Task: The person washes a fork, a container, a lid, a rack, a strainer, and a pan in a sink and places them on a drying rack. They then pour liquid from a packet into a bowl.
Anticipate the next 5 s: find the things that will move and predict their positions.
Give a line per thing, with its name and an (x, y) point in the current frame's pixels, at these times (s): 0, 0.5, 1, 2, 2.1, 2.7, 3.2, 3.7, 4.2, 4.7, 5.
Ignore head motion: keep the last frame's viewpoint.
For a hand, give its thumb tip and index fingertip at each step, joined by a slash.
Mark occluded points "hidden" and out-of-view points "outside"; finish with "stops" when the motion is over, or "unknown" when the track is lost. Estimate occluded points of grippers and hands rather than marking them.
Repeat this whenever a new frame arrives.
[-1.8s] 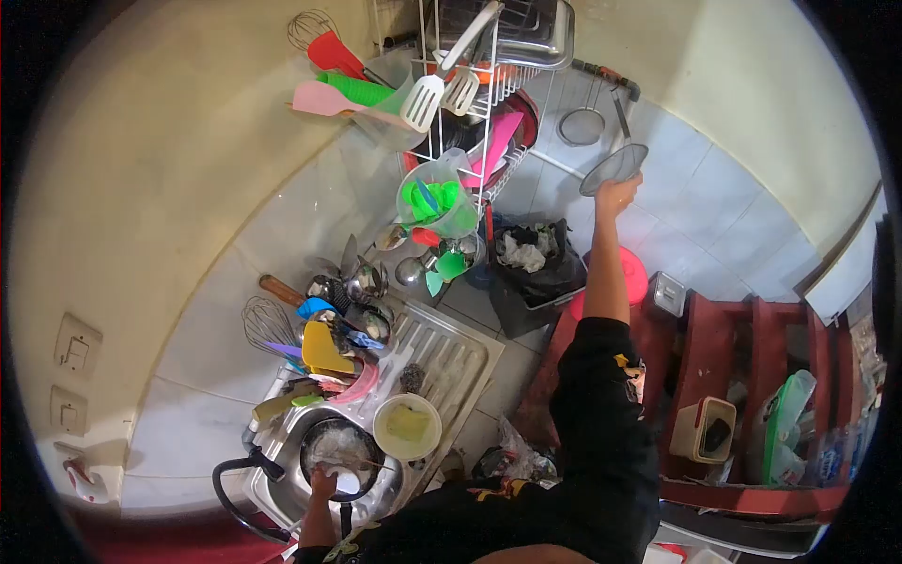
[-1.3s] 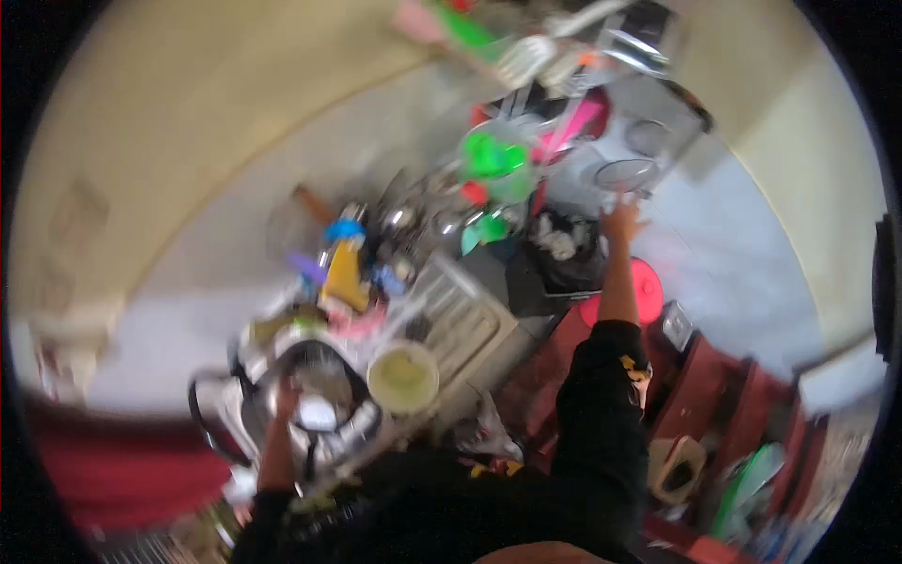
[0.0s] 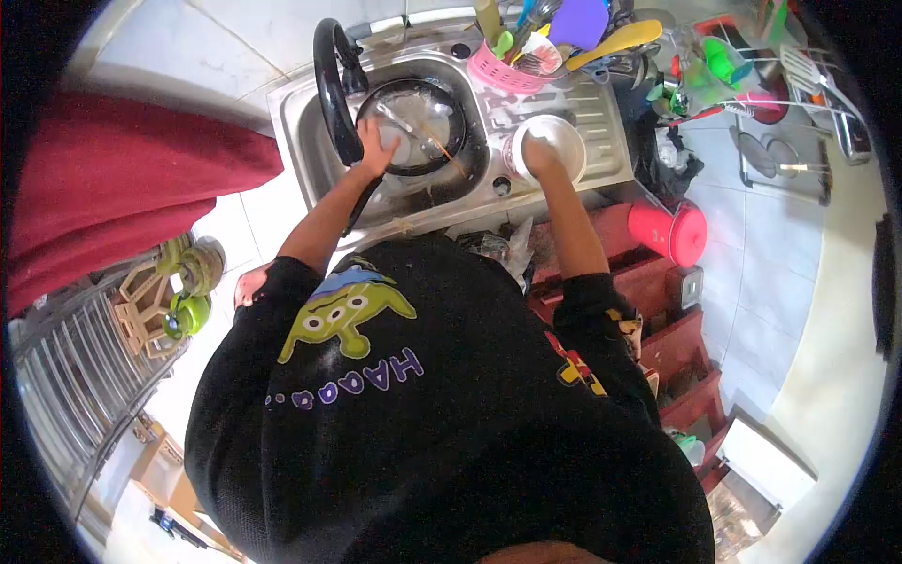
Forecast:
soapy green sponge: hidden (538, 142) (448, 98) (378, 118) (392, 123) (453, 112) (425, 117) (546, 141) (502, 135) (451, 131) (425, 129)
small white container: (386, 138) (397, 130) (430, 127) (412, 115) (420, 109) (423, 128) (413, 154) hidden hidden hidden hidden
left hand: (400, 136)/(376, 112) (393, 133)/(386, 124) (417, 130)/(428, 128) (380, 96)/(436, 98) (373, 96)/(424, 96) (416, 125)/(418, 114) (407, 151)/(406, 140) (328, 156)/(324, 133) (400, 132)/(399, 128) (397, 161)/(400, 164) (407, 169)/(408, 170)
right hand: (516, 154)/(517, 143) (543, 147)/(548, 140) (428, 105)/(437, 86) (378, 120)/(383, 92) (397, 128)/(390, 100) (443, 104)/(449, 111) (410, 125)/(421, 110) (540, 148)/(548, 133) (521, 153)/(524, 145) (446, 143)/(450, 115) (422, 135)/(427, 115)

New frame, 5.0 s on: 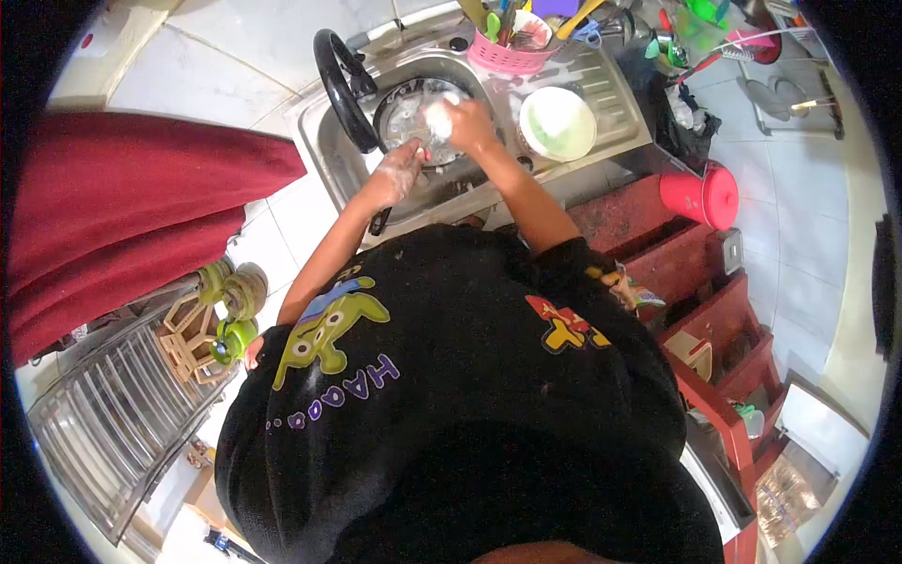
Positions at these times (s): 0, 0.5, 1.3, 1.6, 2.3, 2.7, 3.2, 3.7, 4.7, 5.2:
soapy green sponge: (438, 120) (459, 87) (460, 88) (438, 128) (487, 81) (431, 123) (553, 114) (525, 106) (449, 90) (471, 70)
metal spoon: (424, 140) (424, 142) hidden hidden hidden (372, 184) (368, 161) (366, 142) stops
metal fork: hidden hidden hidden hidden hidden hidden hidden hidden (421, 121) (429, 104)
left hand: (424, 156)/(426, 157) (428, 127)/(439, 139) (414, 87)/(423, 91) (387, 63)/(402, 65) (396, 109)/(401, 113) (400, 162)/(401, 175) (368, 155)/(356, 144) (416, 124)/(415, 114) (409, 147)/(409, 156) (421, 129)/(423, 139)
right hand: (434, 123)/(436, 104) (432, 84)/(429, 85) (449, 90)/(445, 93) (423, 144)/(431, 138) (472, 79)/(475, 84) (425, 136)/(428, 125) (548, 121)/(560, 113) (535, 141)/(537, 139) (435, 84)/(437, 82) (456, 55)/(446, 56)

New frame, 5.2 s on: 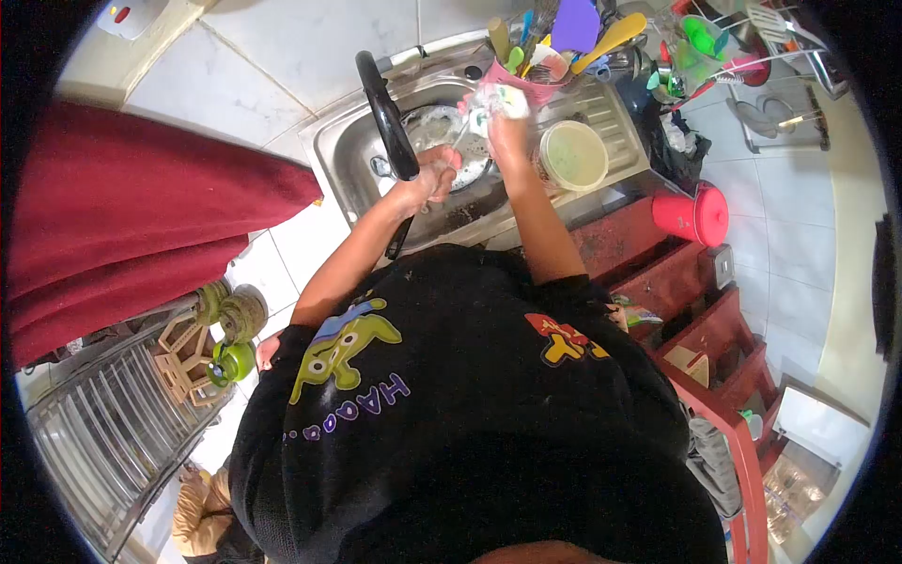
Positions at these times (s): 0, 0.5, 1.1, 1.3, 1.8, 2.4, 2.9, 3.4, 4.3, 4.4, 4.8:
black frying pan: (441, 147) (441, 147) (441, 147) (441, 147) (441, 147) (438, 159) (456, 156) (447, 136) (425, 148) (434, 148) (414, 160)
soapy green sponge: (500, 103) (458, 165) (465, 178) (576, 135) hidden hidden hidden (448, 110) (453, 116) (443, 109) (416, 121)
metal fork: (461, 134) (437, 155) (414, 193) (379, 170) hidden hidden hidden hidden hidden hidden hidden
left hand: (452, 158)/(455, 167) (435, 146)/(446, 151) (391, 168)/(399, 170) (385, 177)/(378, 179) (418, 203)/(427, 210) (380, 226)/(374, 205) (392, 225)/(385, 189) (410, 227)/(418, 216) (400, 253)/(400, 265) (404, 253)/(404, 264) (401, 269)/(397, 277)
right hand: (487, 87)/(476, 87) (444, 136)/(437, 141) (444, 186)/(453, 176) (554, 161)/(560, 122) (552, 167)/(551, 165) (550, 164)/(549, 160) (565, 158)/(568, 147) (438, 125)/(442, 109) (441, 133)/(449, 110) (428, 129)/(438, 105) (421, 141)/(426, 130)

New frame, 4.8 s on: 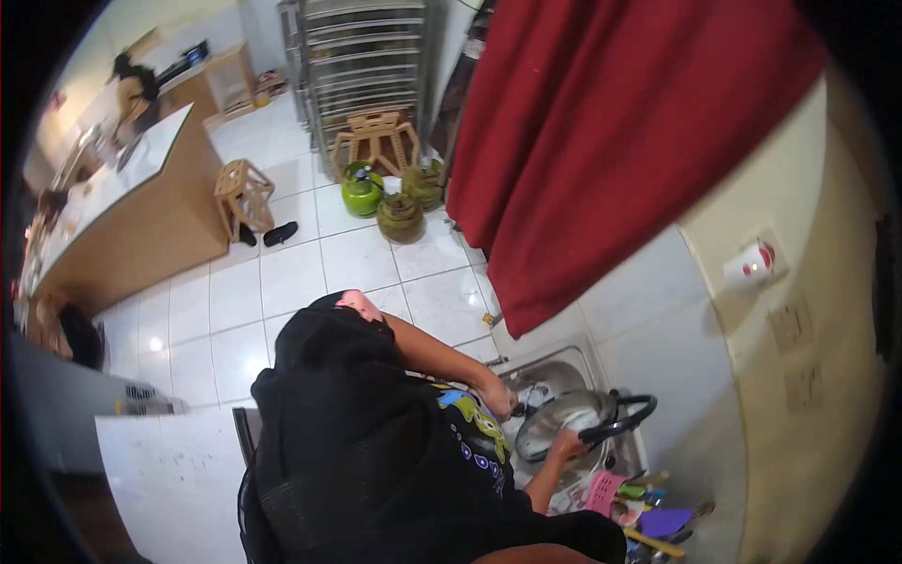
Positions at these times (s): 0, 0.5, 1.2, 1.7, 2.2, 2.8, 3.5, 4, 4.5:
black frying pan: (562, 429) (559, 451) (575, 446) (569, 461) (569, 471) (572, 472) (578, 462) (583, 459) (572, 462)
soapy green sponge: (582, 426) (585, 427) (542, 437) (579, 447) (571, 444) (569, 468) (578, 470) (566, 459) (589, 443)
left hand: (502, 425)/(492, 419) (499, 439)/(497, 437) (506, 424)/(514, 433) (501, 429)/(511, 435) (510, 441)/(520, 445) (518, 451)/(521, 451) (524, 440)/(529, 446) (532, 439)/(537, 444) (526, 443)/(528, 445)
right hand: (566, 430)/(573, 433) (569, 429)/(578, 429) (546, 440)/(558, 428) (578, 439)/(589, 433) (568, 444)/(582, 450) (577, 463)/(586, 466) (579, 469)/(575, 471) (580, 461)/(579, 461) (576, 436)/(576, 440)

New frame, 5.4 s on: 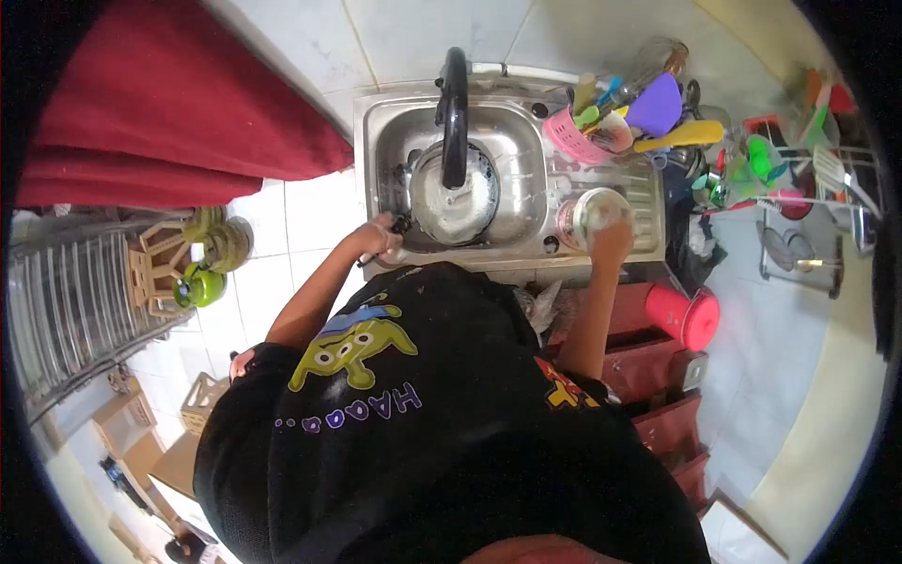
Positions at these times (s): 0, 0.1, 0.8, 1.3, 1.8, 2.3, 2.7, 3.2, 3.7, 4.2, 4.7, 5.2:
black frying pan: (454, 192) (451, 188) (472, 180) (472, 180) (472, 180) (472, 180) (472, 180) (481, 179) (449, 185) (448, 171) (485, 172) (550, 150)
left hand: (400, 240)/(397, 233) (392, 233)/(388, 210) (304, 257)/(293, 235) (230, 273)/(220, 261) (369, 185)/(385, 180) (455, 145)/(471, 153) (465, 165)/(459, 156) (422, 209)/(416, 198) (375, 198)/(378, 183) (383, 197)/(384, 175) (413, 203)/(411, 181) (472, 191)/(480, 167)
right hand: (602, 217)/(612, 205) (607, 218)/(618, 202) (449, 98)/(431, 91) (445, 105)/(459, 95) (444, 146)/(436, 143) (426, 170)/(448, 150) (446, 160)/(446, 164) (420, 174)/(432, 164) (488, 193)/(498, 182) (488, 184)/(476, 184) (540, 188)/(550, 171) (595, 199)/(614, 165)

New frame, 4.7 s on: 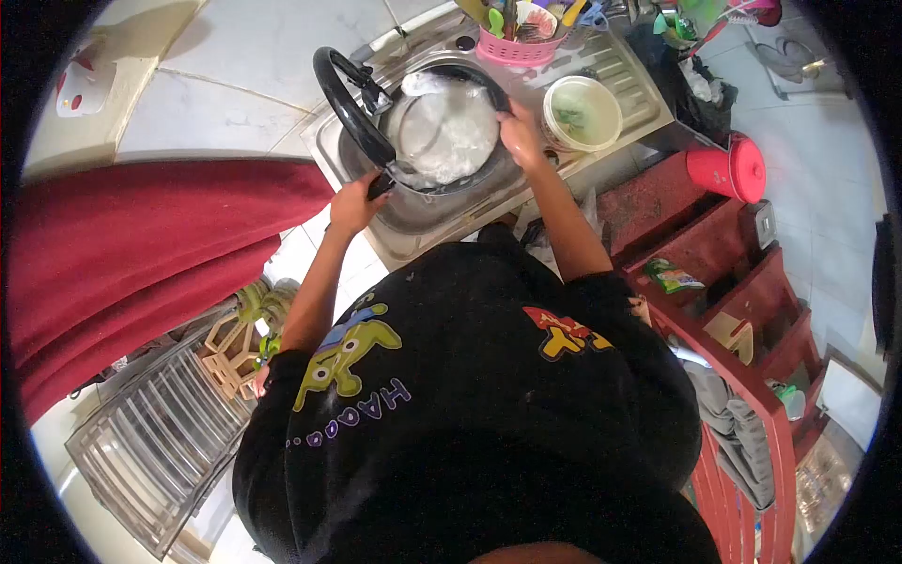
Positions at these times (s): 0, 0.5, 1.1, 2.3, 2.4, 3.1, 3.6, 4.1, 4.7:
black frying pan: (441, 128) (464, 76) (436, 126) (427, 142) (423, 153) (387, 167) (378, 162) (390, 197) (437, 161)
left hand: (389, 193)/(378, 175) (447, 150)/(441, 125) (389, 122)/(415, 113) (360, 160)/(371, 148) (356, 171)/(366, 154) (331, 194)/(330, 180) (313, 195)/(317, 186) (304, 212)/(313, 190) (390, 134)/(411, 132)
right hand: (498, 114)/(499, 92) (524, 96)/(514, 50) (481, 131)/(451, 97) (415, 204)/(389, 180) (390, 211)/(366, 175) (383, 162)/(383, 138) (420, 143)/(411, 123) (447, 143)/(433, 123) (533, 157)/(525, 136)

